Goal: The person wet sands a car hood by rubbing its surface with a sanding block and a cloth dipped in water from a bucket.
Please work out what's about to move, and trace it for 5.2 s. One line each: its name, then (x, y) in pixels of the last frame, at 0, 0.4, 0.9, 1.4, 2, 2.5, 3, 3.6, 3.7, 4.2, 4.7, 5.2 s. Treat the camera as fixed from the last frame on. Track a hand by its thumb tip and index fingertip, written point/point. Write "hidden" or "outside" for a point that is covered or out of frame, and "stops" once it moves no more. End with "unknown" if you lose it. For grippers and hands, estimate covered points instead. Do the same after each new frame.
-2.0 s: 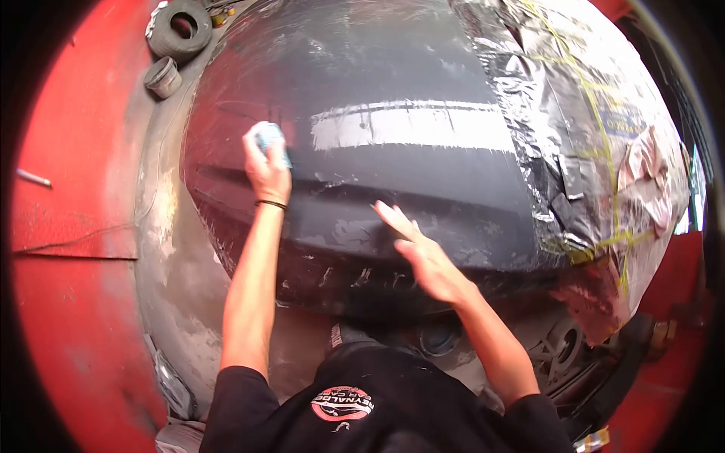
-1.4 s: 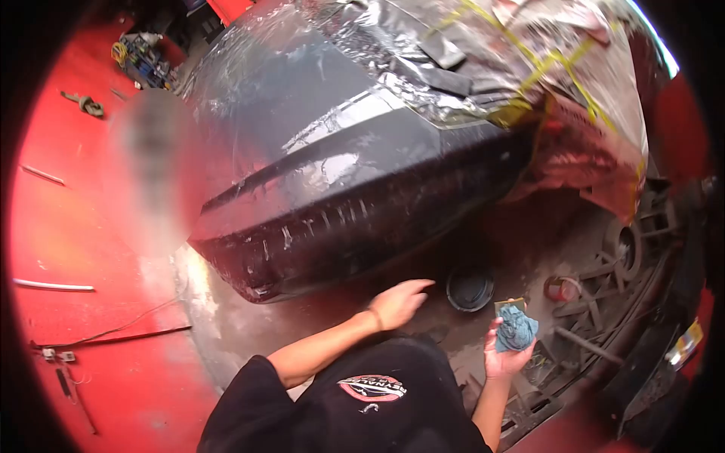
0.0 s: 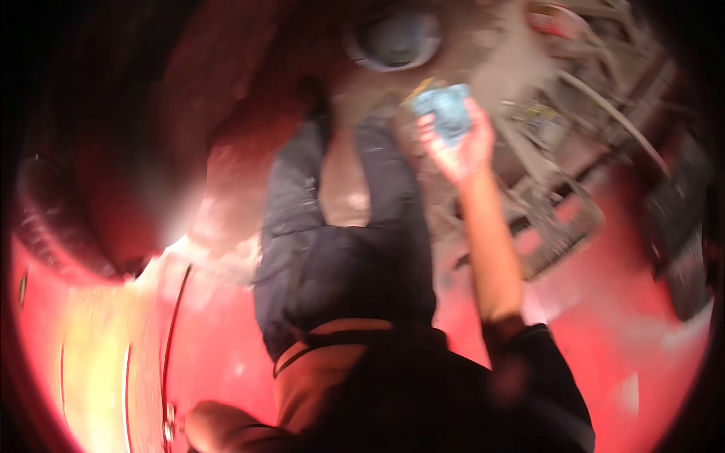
light blue cloth: (445, 111) (403, 30) (402, 34) (470, 67) hidden hidden (28, 253) stops
dark sanding block with yellow edge: (423, 91) (453, 88) (495, 86) (541, 88) hidden hidden hidden hidden hidden hidden hidden hidden
left hand: (261, 251)/(260, 234) (249, 213)/(250, 205) (242, 217)/(244, 213) (447, 9)/(484, 22) unknown
right hand: (473, 101)/(444, 88) (398, 35)/(408, 23) (395, 38)/(407, 28) (562, 94)/(538, 65) unknown

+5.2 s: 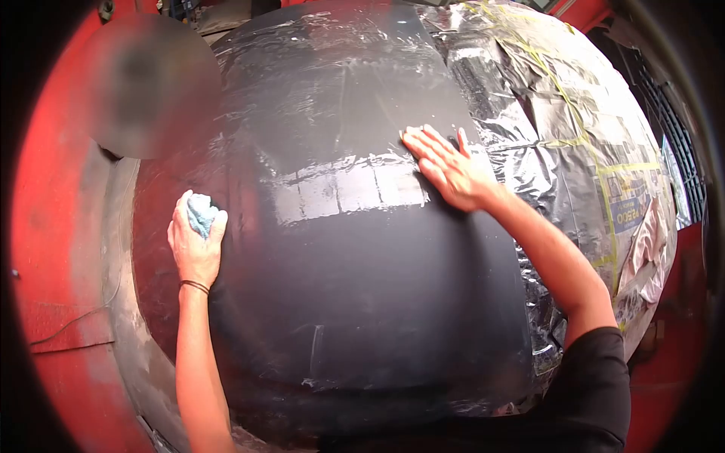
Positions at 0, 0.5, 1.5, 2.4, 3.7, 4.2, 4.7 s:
dark sanding block with yellow edge: (409, 138) (440, 102) (428, 120) hidden hidden hidden hidden
right hand: (422, 155)/(410, 130) (444, 115)/(439, 97) (438, 143)/(427, 119) (380, 61)/(380, 50) (316, 88)/(313, 73) (370, 91)/(365, 75) (404, 90)/(401, 74)

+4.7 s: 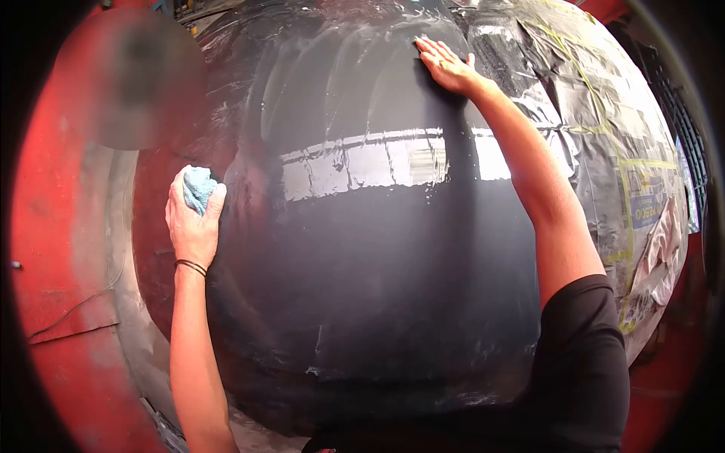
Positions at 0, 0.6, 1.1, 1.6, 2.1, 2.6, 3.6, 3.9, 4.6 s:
light blue cloth: (198, 188) (197, 187) (198, 185) (359, 308) hidden hidden (518, 252) stops
dark sanding block with yellow edge: hidden hidden hidden (390, 252) (347, 222) (360, 222) (387, 220) (321, 126) hidden
left hand: (220, 187)/(188, 167) (217, 187)/(192, 167) (220, 186)/(192, 163) (368, 244)/(396, 224) (355, 244)/(358, 193) (374, 166)/(368, 120) (397, 245)/(407, 197) (345, 146)/(338, 109) (402, 147)/(401, 110)
right hand: (423, 60)/(419, 45) (464, 94)/(459, 73) (455, 119)/(453, 94) (446, 239)/(416, 228) (372, 184)/(376, 172) (482, 205)/(490, 191) (509, 245)/(521, 221) stops

